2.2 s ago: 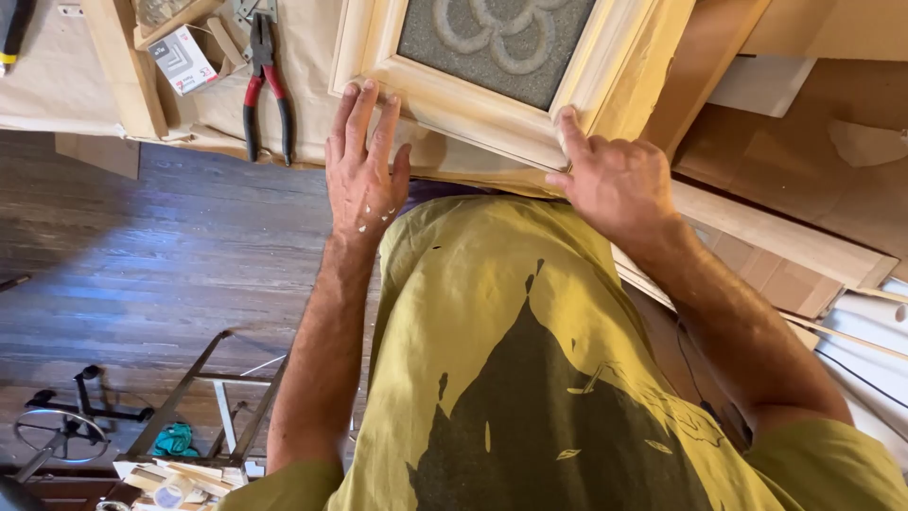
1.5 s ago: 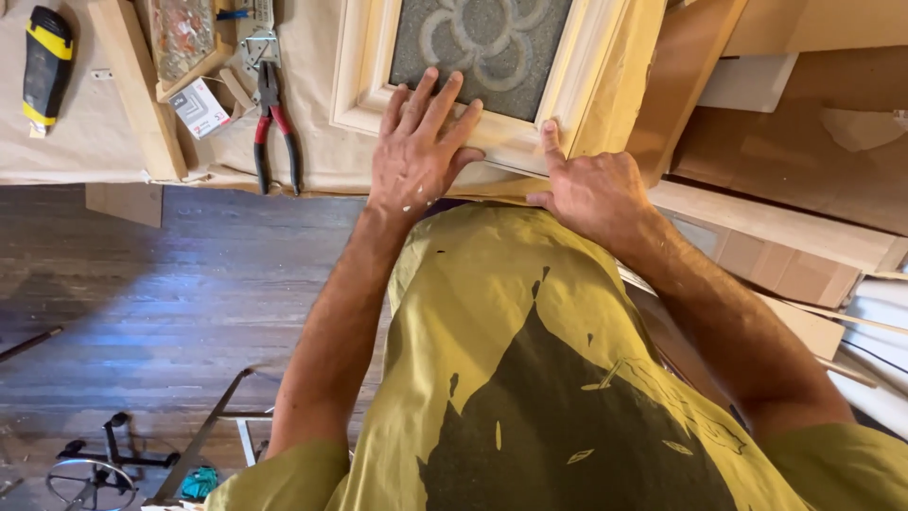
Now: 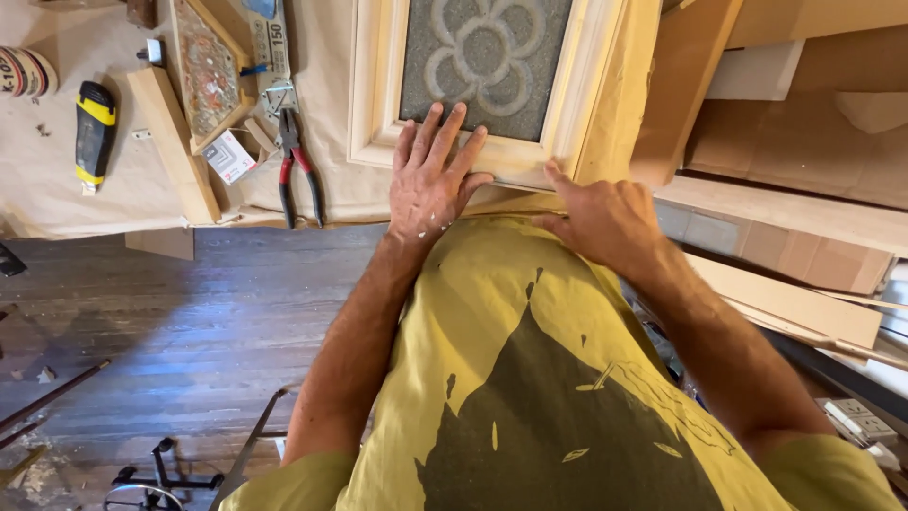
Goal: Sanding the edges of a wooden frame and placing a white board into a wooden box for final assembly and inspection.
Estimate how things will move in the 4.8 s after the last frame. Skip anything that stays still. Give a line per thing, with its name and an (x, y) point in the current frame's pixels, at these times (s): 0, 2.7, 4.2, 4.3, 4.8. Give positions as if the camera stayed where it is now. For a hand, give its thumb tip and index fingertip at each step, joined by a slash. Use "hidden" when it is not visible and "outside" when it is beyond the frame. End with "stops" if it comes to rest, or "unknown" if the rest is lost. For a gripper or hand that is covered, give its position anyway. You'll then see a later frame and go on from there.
wooden frame with grey flower tile: (485, 51) (475, 51) (496, 91) stops
small folded sandpaper piece: (260, 6) outside (548, 156) (547, 157) (544, 165)
left hand: (497, 178)/(485, 131) (330, 123)/(282, 72) (536, 187)/(503, 146) stops
right hand: (535, 226)/(542, 169) outside (553, 142)/(547, 158) (566, 101)/(576, 97) (551, 148)/(552, 159)

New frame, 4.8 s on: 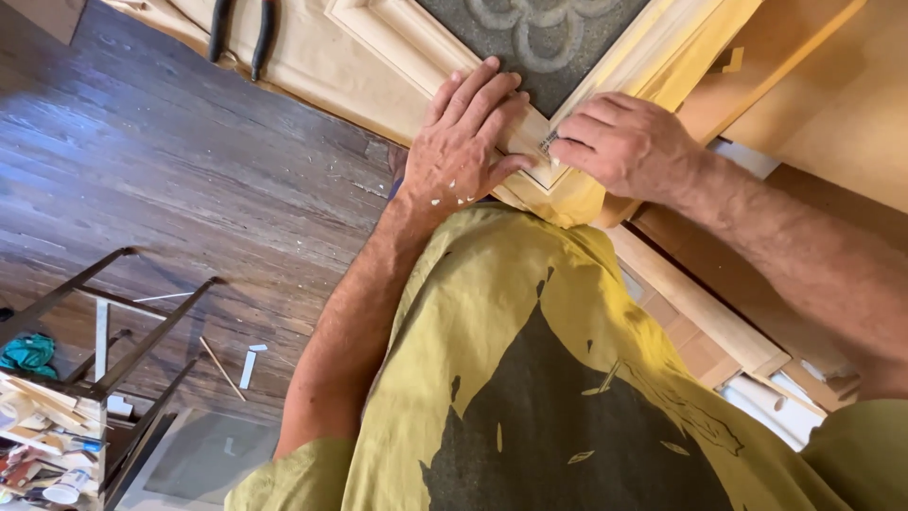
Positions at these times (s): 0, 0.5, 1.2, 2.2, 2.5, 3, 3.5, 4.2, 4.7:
wooden frame with grey flower tile: (542, 21) (541, 14) (547, 20) (543, 19) (539, 6) (544, 6) stops
small folded sandpaper piece: (550, 143) (545, 141) (625, 96) (555, 141) (678, 5) hidden hidden hidden hidden
right hand: (565, 129)/(560, 141) (559, 150)/(549, 146) (606, 104)/(613, 101) (552, 160)/(550, 156) (680, 41)/(690, 27) (645, 86)/(644, 81) (640, 57)/(629, 77) (669, 83)/(661, 57) (608, 96)/(607, 98)

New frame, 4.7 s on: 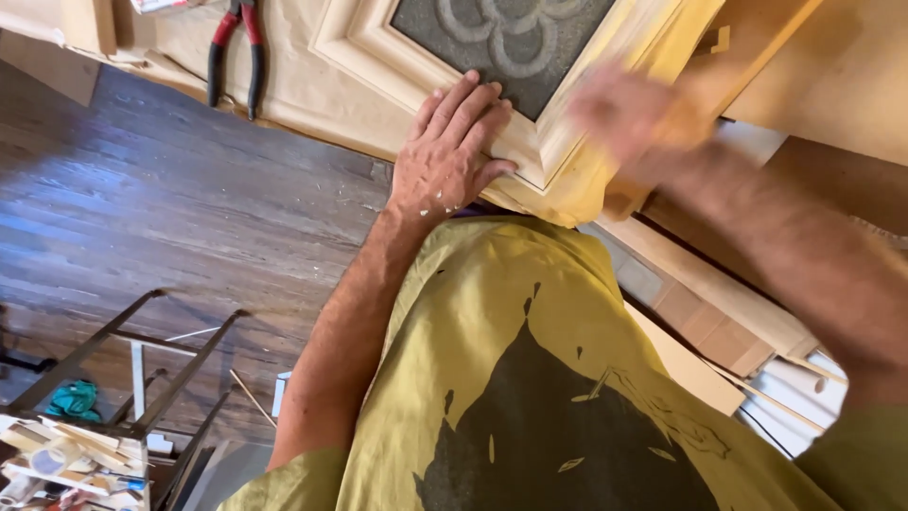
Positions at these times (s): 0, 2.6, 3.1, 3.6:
right hand: (582, 98)/(583, 99) (538, 149)/(540, 154) (569, 144)/(557, 137) (622, 89)/(617, 75)

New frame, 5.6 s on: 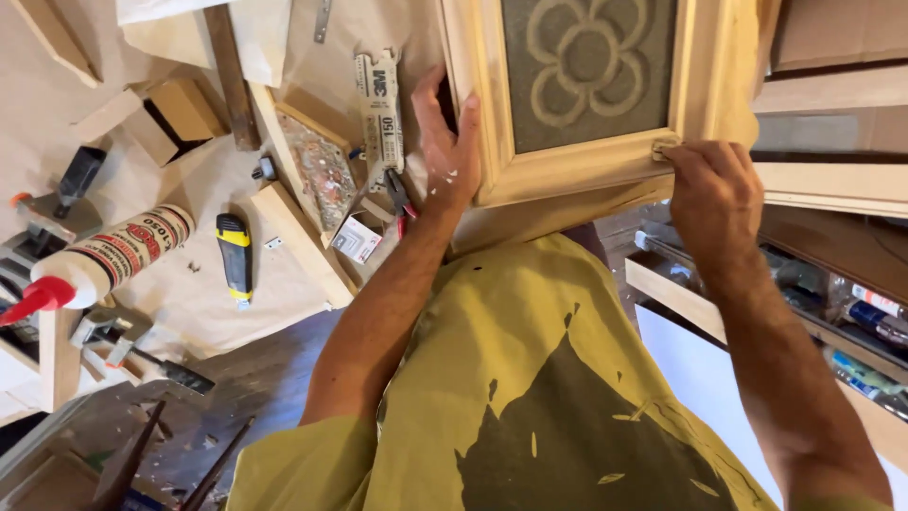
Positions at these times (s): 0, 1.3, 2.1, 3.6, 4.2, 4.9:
small folded sandpaper piece: (663, 150) (520, 166) (541, 158) (515, 156) (556, 156) (611, 138)
right hand: (677, 151)/(652, 148) (535, 187)/(514, 170) (540, 166)/(539, 170) (538, 160)/(526, 158) (568, 156)/(547, 170) (604, 153)/(578, 164)

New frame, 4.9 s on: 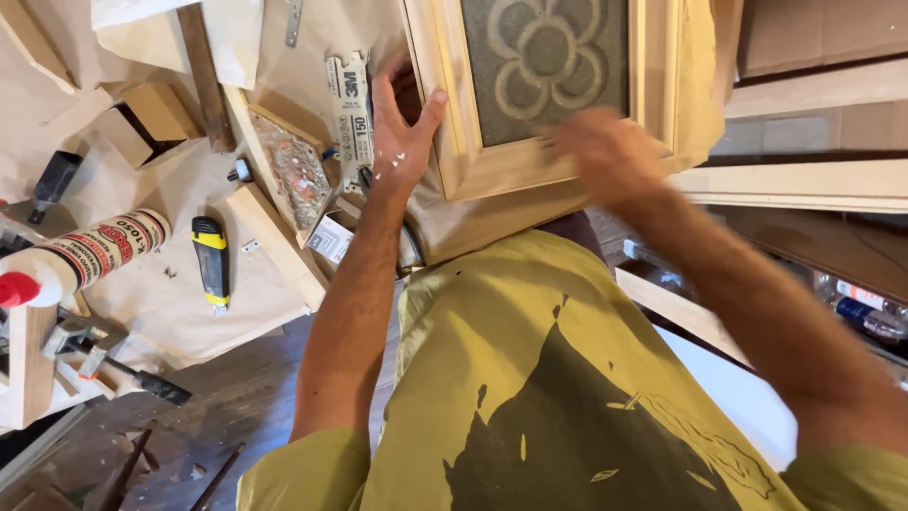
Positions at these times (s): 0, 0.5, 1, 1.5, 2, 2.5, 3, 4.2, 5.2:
small folded sandpaper piece: (579, 127) (615, 116) (644, 77) (639, 78) (639, 69) (638, 37) (647, 11) outside outside
left hand: (441, 90)/(403, 54) (441, 89)/(400, 49) (433, 77)/(391, 52) (436, 54)/(389, 12) (441, 49)/(395, 9) (433, 60)/(399, 18) (435, 61)/(403, 25) (435, 62)/(399, 24) (437, 53)/(401, 20)
right hand: (575, 143)/(551, 155) (625, 117)/(607, 139) (633, 96)/(640, 99) (636, 97)/(643, 92) (637, 78)/(639, 72) (639, 39)/(635, 40) (644, 15)/(647, 16) outside/(648, 16) outside

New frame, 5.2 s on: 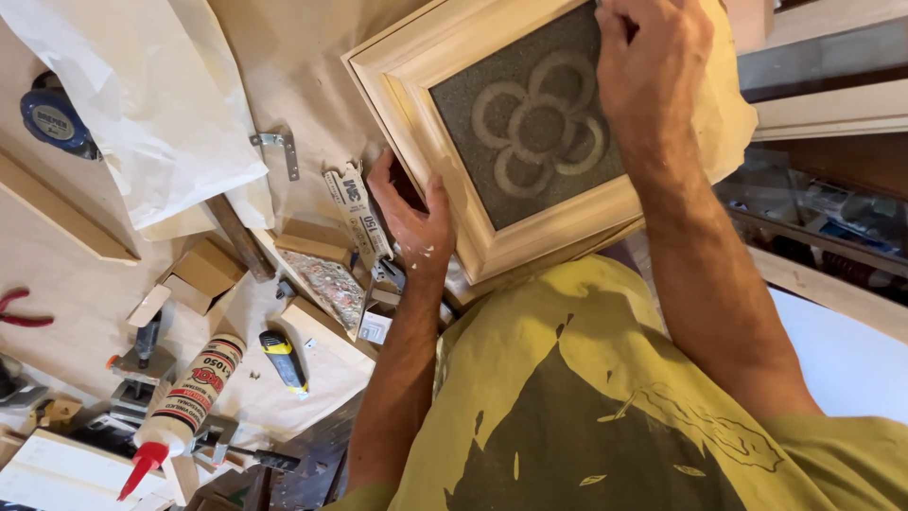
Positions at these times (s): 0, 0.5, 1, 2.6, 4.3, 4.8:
wooden frame with grey flower tile: (538, 126) (538, 125) (540, 133) (546, 142) (546, 151) (542, 151)
small folded sandpaper piece: (602, 6) (634, 117) (555, 2) (443, 77) hidden hidden
left hand: (431, 175)/(389, 152) (430, 170)/(388, 146) (431, 182)/(388, 155) (442, 185)/(388, 173) (440, 192)/(391, 174) (443, 175)/(390, 171)
right hand: (608, 6)/(602, 23) (632, 127)/(637, 138) outside/(606, 38) (462, 73)/(478, 87) (513, 26)/(495, 37) (495, 16)/(513, 20)

